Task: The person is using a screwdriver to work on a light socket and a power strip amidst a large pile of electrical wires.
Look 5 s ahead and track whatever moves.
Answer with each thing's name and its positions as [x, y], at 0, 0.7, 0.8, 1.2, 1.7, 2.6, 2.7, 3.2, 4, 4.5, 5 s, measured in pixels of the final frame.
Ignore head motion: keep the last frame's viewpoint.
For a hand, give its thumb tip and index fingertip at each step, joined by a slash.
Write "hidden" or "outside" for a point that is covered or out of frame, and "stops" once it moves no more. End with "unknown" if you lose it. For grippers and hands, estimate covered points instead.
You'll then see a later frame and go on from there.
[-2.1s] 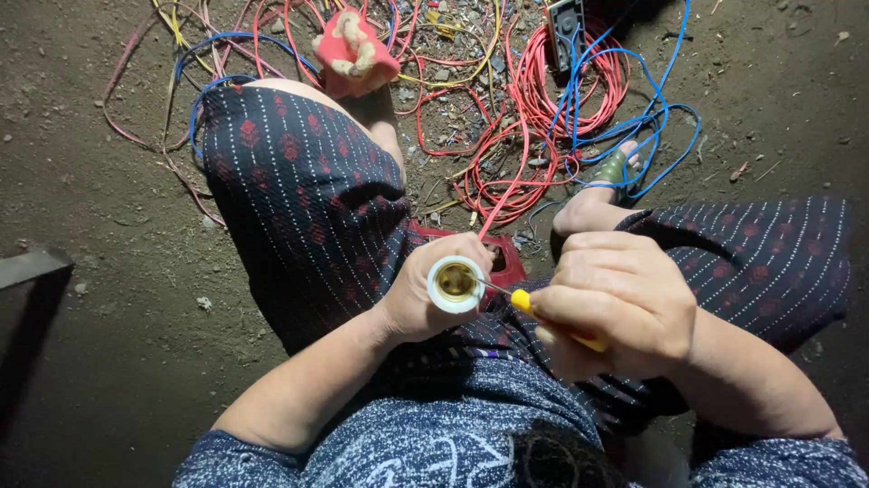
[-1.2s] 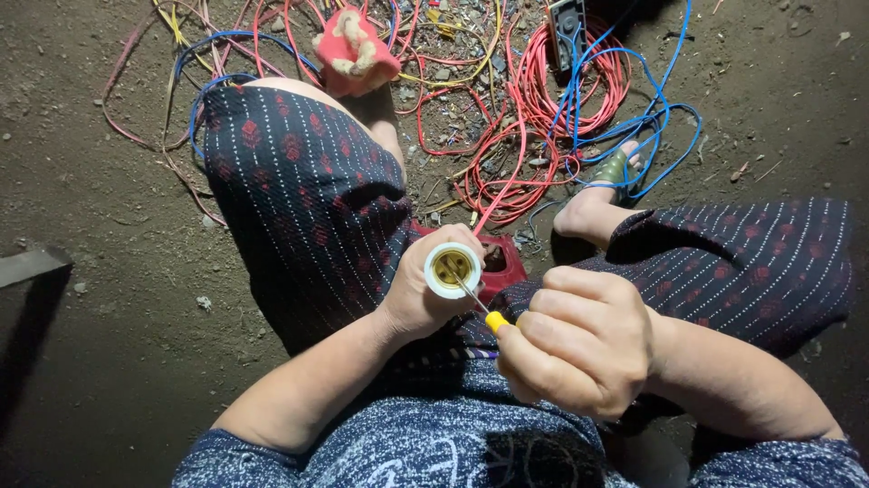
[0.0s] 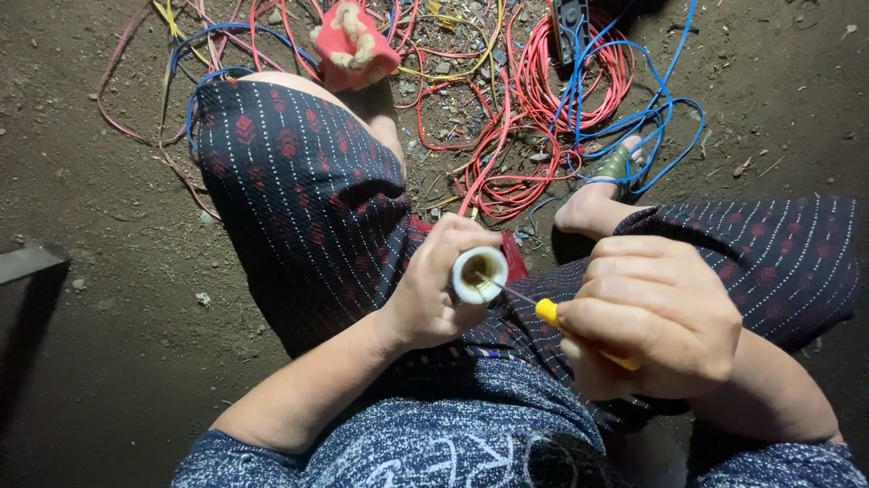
white light socket: [479, 274] [478, 284] [477, 284] [473, 291] [465, 291] [463, 301] [466, 301] [466, 296] [467, 292] stops
yellow and red screwdriver: [554, 314] [543, 317] [540, 318] [540, 316] [539, 314] [551, 302] [560, 306] [563, 316] [566, 314] [562, 323] [557, 341]
red socket cord: [486, 171] [477, 191] [477, 191] [476, 190] [475, 190] [470, 194] [470, 194] [470, 191] stops
left hand: [487, 298]/[498, 244] [492, 296]/[491, 265] [490, 297]/[486, 270] [503, 303]/[486, 285] [496, 305]/[484, 279] [489, 308]/[482, 294] [488, 304]/[483, 292] [490, 301]/[480, 287] [490, 297]/[480, 283] stops
right hand: [562, 320]/[566, 310] [548, 315]/[544, 312] [542, 318]/[543, 315] [549, 319]/[547, 318] [549, 324]/[546, 312] [541, 324]/[541, 300] [549, 337]/[538, 316] [538, 328]/[538, 328] [542, 329]/[539, 322] [525, 326]/[529, 320] [515, 351]/[521, 330]

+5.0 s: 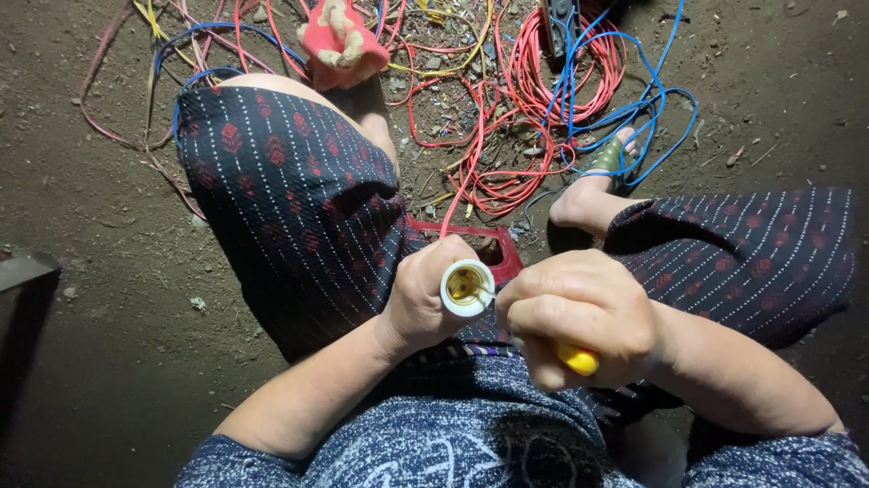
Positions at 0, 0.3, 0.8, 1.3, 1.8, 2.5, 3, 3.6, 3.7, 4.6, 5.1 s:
yellow and red screwdriver: [551, 340] [554, 339] [578, 314] [565, 311] [563, 308] [552, 324] [566, 306] [563, 317] [564, 309] [558, 318] [562, 319]
right hand: [509, 351]/[515, 329] [523, 369]/[515, 327] [550, 321]/[550, 317] [534, 318]/[529, 309] [537, 314]/[535, 309] [515, 341]/[520, 315] [539, 312]/[538, 303] [532, 318]/[531, 316] [533, 312]/[527, 307] [524, 318]/[525, 310] [526, 320]/[529, 315]

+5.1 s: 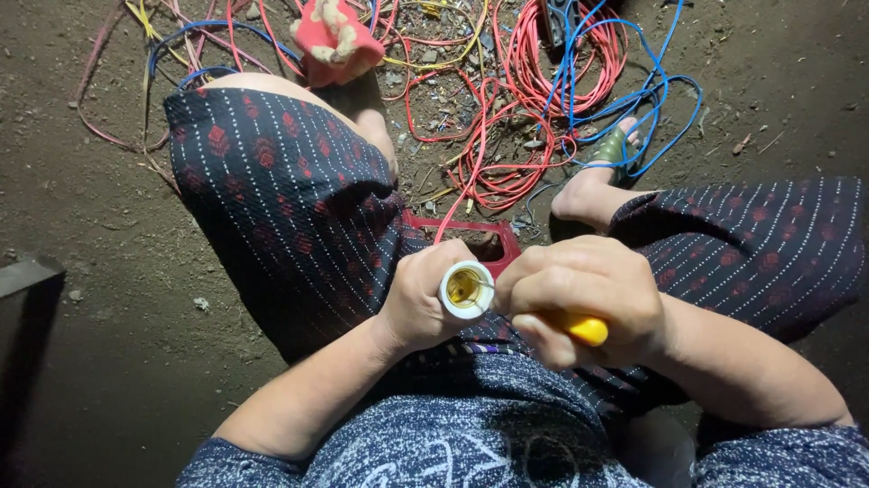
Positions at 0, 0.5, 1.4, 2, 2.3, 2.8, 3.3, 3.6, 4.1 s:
white light socket: [467, 289] [468, 294] [470, 304] [473, 305] [473, 308] [475, 300] [477, 294] stops
yellow and red screwdriver: [553, 314] [555, 319] [568, 291] [571, 299] [570, 286] [565, 312] [548, 320] [579, 298] [560, 319]
left hand: [489, 297]/[476, 283] [488, 292]/[475, 282] [488, 303]/[481, 291] [491, 305]/[481, 294] [498, 315]/[480, 299] [497, 304]/[483, 290] [510, 301]/[487, 282] stops
right hand: [516, 316]/[518, 311] [514, 320]/[520, 315] [534, 290]/[529, 309] [539, 298]/[541, 315] [542, 282]/[535, 302] [527, 305]/[529, 308] [505, 308]/[505, 314] [548, 292]/[548, 308] [521, 312]/[523, 314]

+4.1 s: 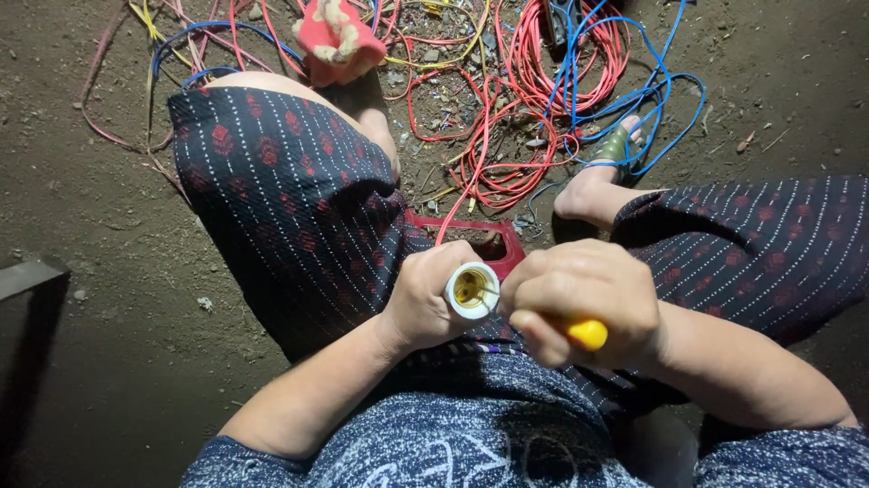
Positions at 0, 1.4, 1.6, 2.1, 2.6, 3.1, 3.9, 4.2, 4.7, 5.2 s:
white light socket: [472, 290] [459, 309] [461, 315] [466, 328] [464, 320] [463, 322] [455, 316] [466, 316] [476, 292] [476, 285]
yellow and red screwdriver: [555, 320] [572, 327] [569, 329] [573, 311] [582, 315] [578, 312] [565, 306] [562, 295] [583, 313] [559, 331]
left hand: [503, 299]/[483, 280] [494, 318]/[481, 299] [492, 318]/[485, 300] [495, 323]/[482, 309] [491, 316]/[486, 303] [492, 319]/[483, 304] [499, 310]/[483, 303] [499, 308]/[487, 303] [501, 307]/[486, 285] [492, 299]/[482, 278]
right hand: [516, 313]/[519, 315] [539, 338]/[542, 331] [537, 342]/[538, 336] [540, 313]/[536, 328] [554, 322]/[549, 327] [548, 320]/[546, 325] [541, 308]/[534, 327] [537, 299]/[531, 323] [553, 321]/[555, 320] [524, 333]/[533, 323]

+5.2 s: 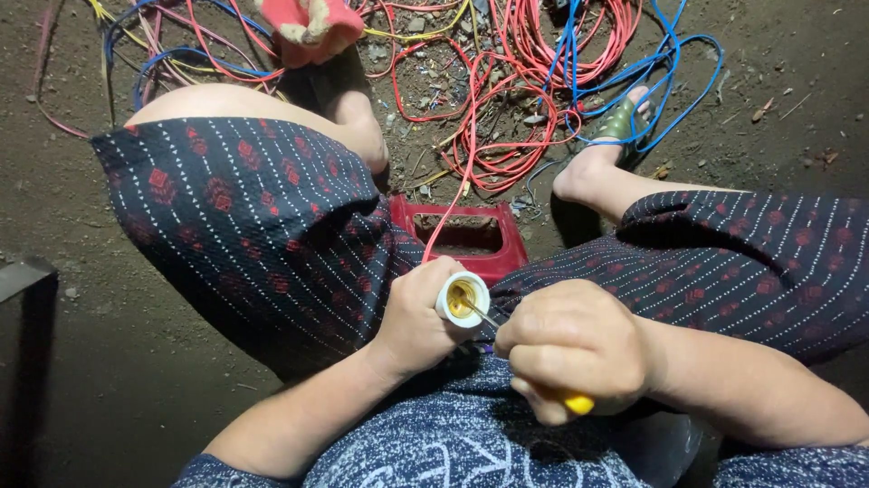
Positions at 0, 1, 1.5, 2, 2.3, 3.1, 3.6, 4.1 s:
white light socket: [463, 298] [445, 344] [433, 433] outside [579, 383] [586, 144] [552, 106] [558, 134]
yellow and red screwdriver: [546, 373] hidden hidden hidden [631, 399] [624, 207] [653, 221] [629, 235]
white socket cap: hidden hidden outside outside outside [667, 195] [683, 229] [595, 220]
red socket cord: [459, 194] [483, 275] [521, 442] hidden hidden hidden [578, 171] [559, 174]
left hand: [481, 312]/[469, 291] [479, 367]/[481, 325] [460, 470]/[434, 387] outside [610, 400]/[589, 363] [635, 124]/[575, 141] [553, 89]/[537, 85] [552, 113]/[561, 125]
right hand: [507, 376]/[517, 362] outside outside outside [587, 423]/[604, 384] [574, 208]/[629, 157] [595, 247]/[605, 202] [581, 240]/[583, 211]

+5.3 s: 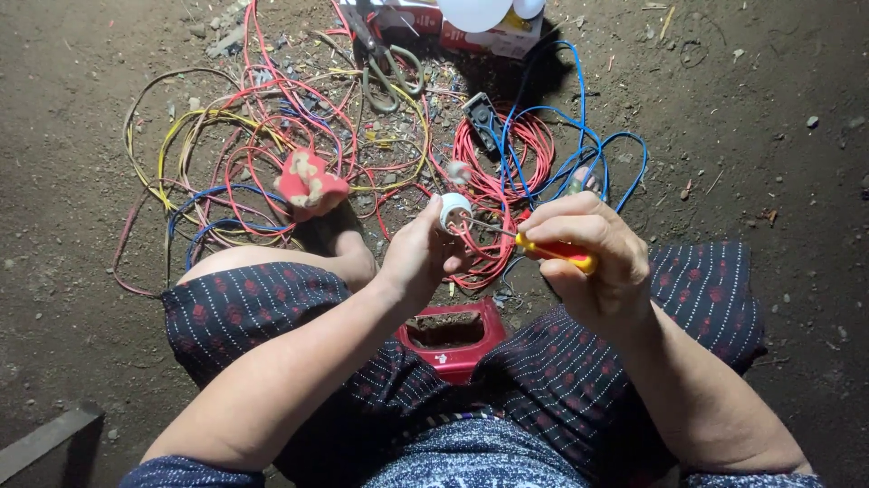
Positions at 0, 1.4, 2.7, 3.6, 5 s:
white light socket: [455, 213] [459, 222] [444, 227] [443, 230] [440, 223]
red socket cord: [478, 249] [474, 259] [437, 279] [435, 279] [430, 279]
left hand: [433, 191]/[460, 211] [441, 195]/[464, 221] [427, 186]/[460, 225] [429, 194]/[457, 229] [430, 188]/[463, 207]
right hand: [543, 268]/[530, 235] [512, 240]/[521, 217] [530, 256]/[538, 251] [531, 250]/[533, 239] [554, 259]/[552, 238]

